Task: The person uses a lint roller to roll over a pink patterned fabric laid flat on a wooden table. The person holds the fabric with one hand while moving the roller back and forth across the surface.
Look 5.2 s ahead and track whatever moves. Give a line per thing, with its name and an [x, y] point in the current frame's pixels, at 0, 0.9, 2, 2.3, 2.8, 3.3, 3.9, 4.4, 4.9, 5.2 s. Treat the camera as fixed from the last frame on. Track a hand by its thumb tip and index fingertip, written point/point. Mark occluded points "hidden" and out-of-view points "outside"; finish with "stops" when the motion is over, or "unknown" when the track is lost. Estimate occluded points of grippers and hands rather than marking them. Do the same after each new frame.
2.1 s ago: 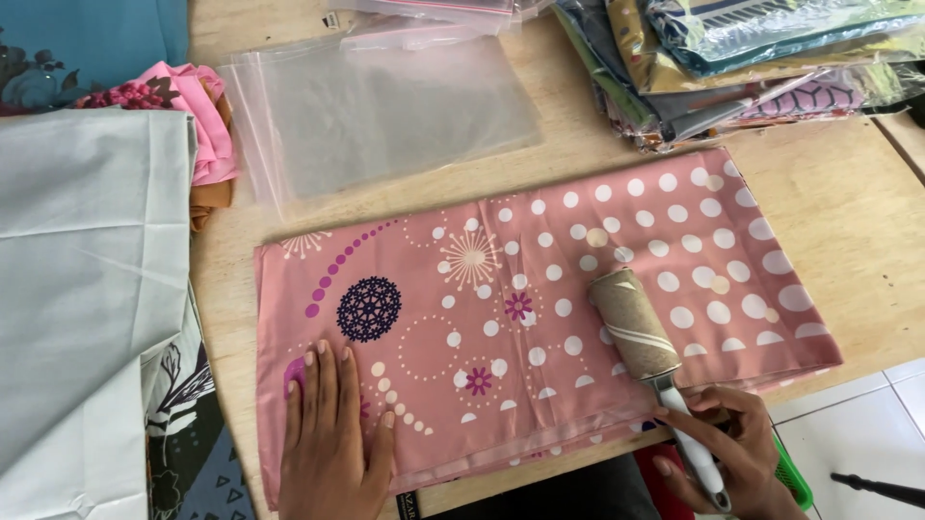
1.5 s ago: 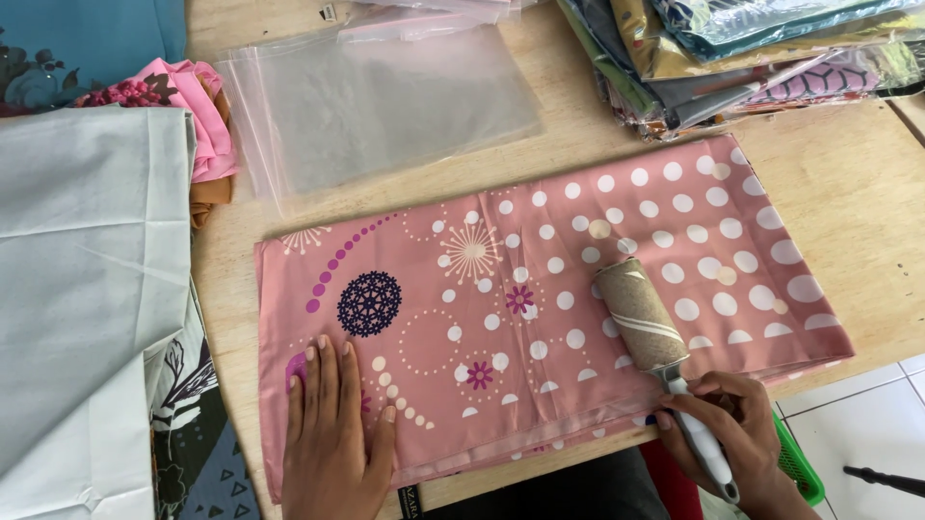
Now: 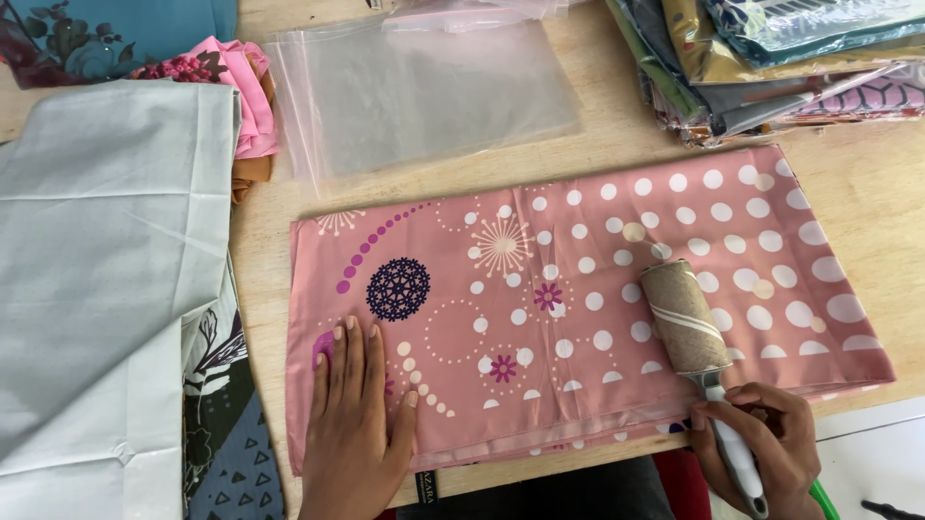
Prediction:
lint roller with grey and white handle: [701, 357] [705, 356] [678, 377] [700, 365] [668, 375] [695, 361] [724, 351] [684, 367] [687, 364] [723, 351]
right hand: [701, 405]/[705, 402] [705, 402]/[711, 400] [693, 434]/[683, 414] [692, 430]/[709, 432] [687, 426]/[679, 418] [706, 411]/[707, 406] [725, 403]/[724, 403] [688, 432]/[698, 416] [717, 435]/[696, 408] [735, 435]/[715, 410]

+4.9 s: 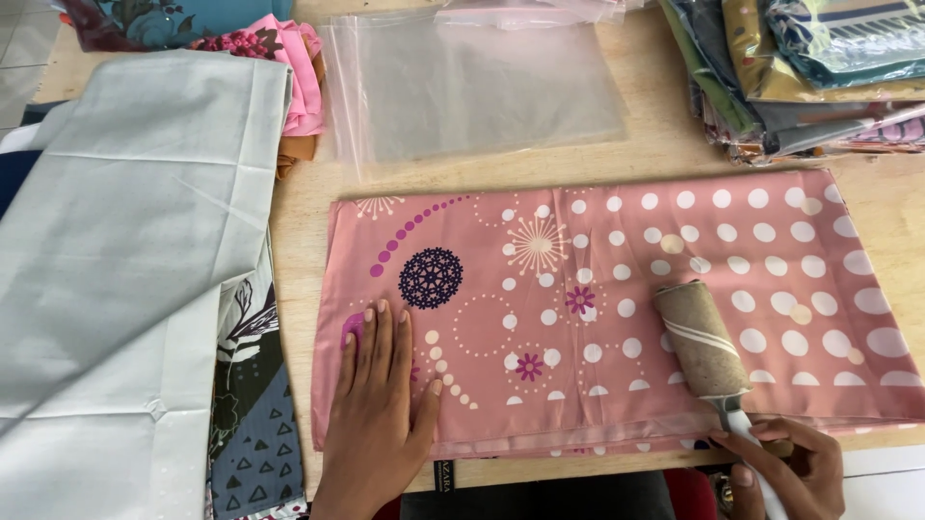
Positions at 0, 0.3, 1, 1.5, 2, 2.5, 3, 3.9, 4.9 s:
lint roller with grey and white handle: [718, 381] [758, 372] [745, 367] [744, 365] [744, 365] [743, 367] [743, 367] [699, 396] [720, 381]
right hand: [745, 457]/[724, 427] [763, 458]/[743, 432] [747, 445]/[731, 427] [750, 442]/[731, 427] [749, 444]/[732, 425] [750, 450]/[732, 428] [749, 449]/[733, 429] [722, 474]/[718, 460] [715, 456]/[712, 458]

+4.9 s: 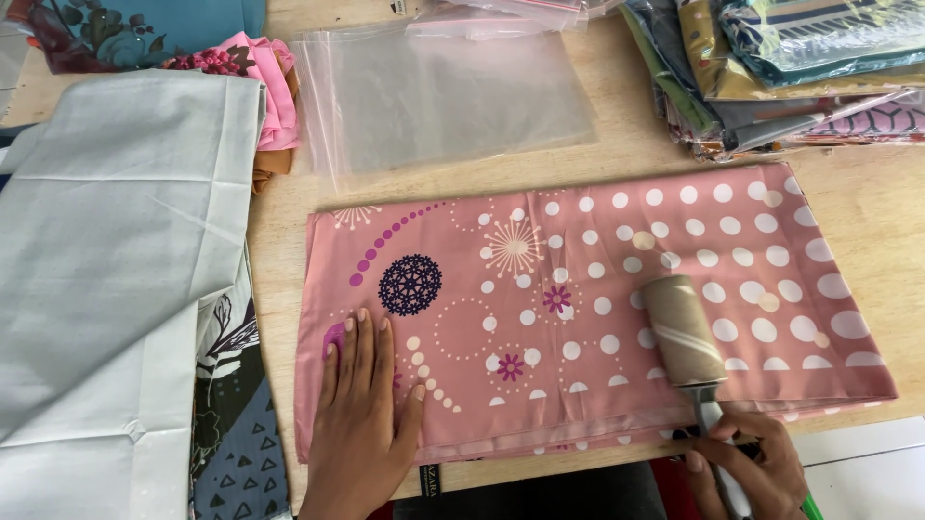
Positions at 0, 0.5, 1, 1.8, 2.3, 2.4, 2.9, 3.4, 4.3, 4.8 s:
lint roller with grey and white handle: [697, 371] [740, 369] [741, 365] [774, 355] [713, 352] [748, 347] [758, 353] [759, 361] [717, 363] [705, 362]
right hand: [695, 444]/[692, 446] [714, 418]/[713, 430] [716, 421]/[713, 427] [759, 408]/[760, 411] [702, 429]/[700, 421] [720, 418]/[727, 414] [749, 420]/[729, 412] [731, 432]/[726, 434] [719, 439]/[709, 426] [707, 427]/[690, 422]

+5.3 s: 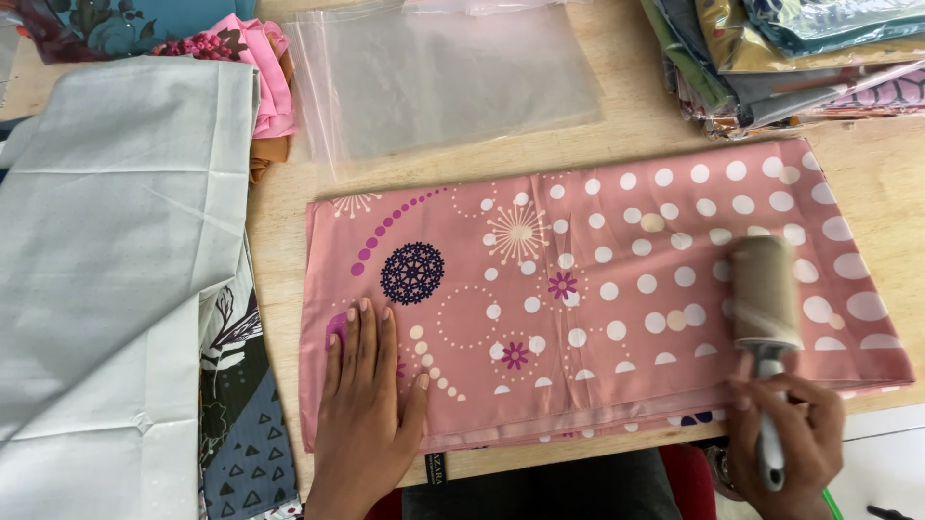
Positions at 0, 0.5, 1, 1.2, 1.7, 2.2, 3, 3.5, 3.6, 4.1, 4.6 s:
lint roller with grey and white handle: [766, 332] [735, 348] [731, 341] [740, 351] [745, 345] [698, 361] [705, 358] [703, 357] [704, 357] [704, 357] [687, 364]
right hand: [751, 390]/[747, 381] [766, 408]/[736, 413] [724, 412]/[720, 409] [715, 432]/[741, 417] [746, 409]/[732, 408] [688, 425]/[698, 415] [696, 416]/[697, 408] [696, 416]/[697, 405] [697, 415]/[699, 404] [700, 408]/[700, 403] [693, 496]/[682, 428]

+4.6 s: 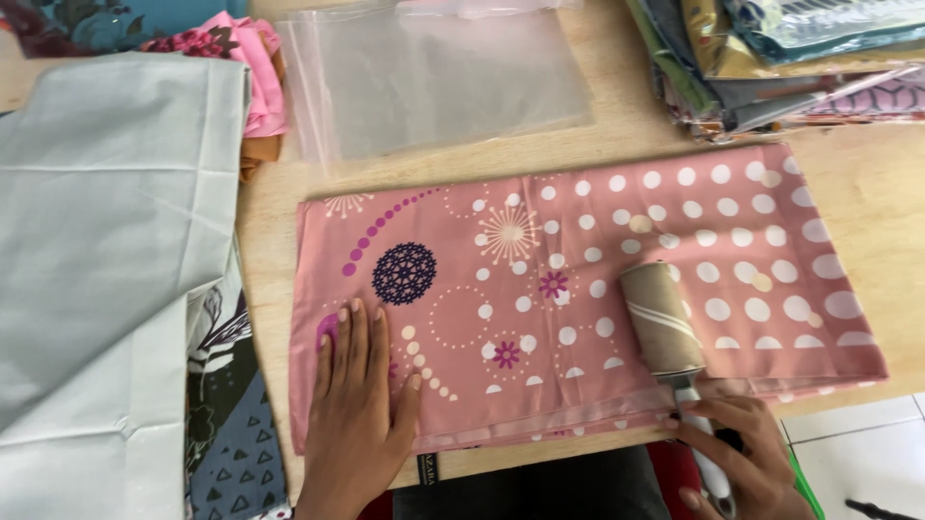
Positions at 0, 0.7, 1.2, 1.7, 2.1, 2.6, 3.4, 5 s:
lint roller with grey and white handle: [675, 361] [681, 361] [741, 350] [778, 334] [795, 336] [739, 338] [891, 258] hidden
left hand: [413, 377]/[376, 307] [416, 376]/[378, 307] [417, 377]/[379, 308] [416, 377]/[379, 309] [419, 378]/[382, 307] [419, 378]/[382, 308] [409, 389]/[369, 320] [402, 221]/[394, 167]
right hand: [682, 490]/[670, 424] [695, 475]/[675, 453] [749, 443]/[728, 443] [798, 441]/[760, 440] [787, 437]/[758, 444] [770, 446]/[743, 444] outside unknown

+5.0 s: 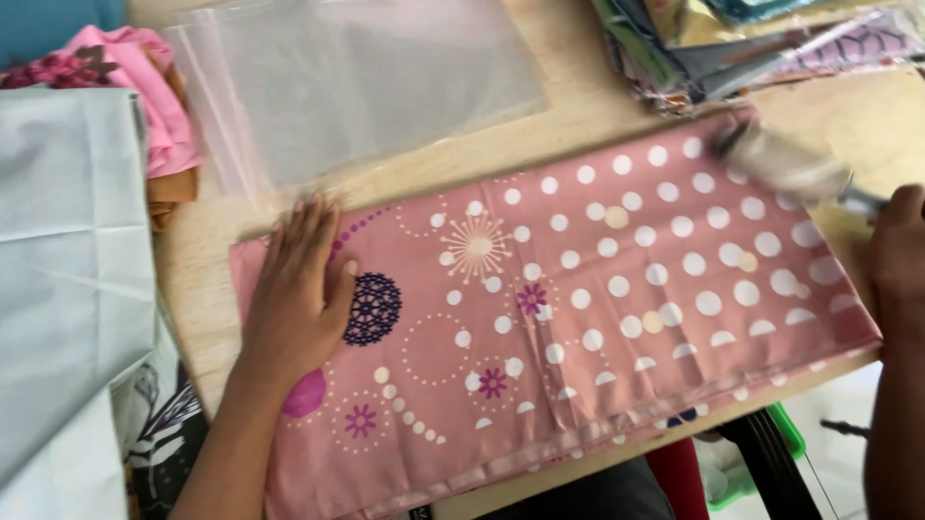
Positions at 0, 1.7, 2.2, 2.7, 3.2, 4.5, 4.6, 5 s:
lint roller with grey and white handle: hidden hidden hidden hidden [409, 460] [400, 416] [424, 501] [442, 492]
left hand: [353, 263]/[334, 200] [349, 267]/[327, 207] [344, 269]/[322, 211] [295, 255]/[294, 206] [311, 252]/[317, 206] [317, 256]/[334, 215] stops

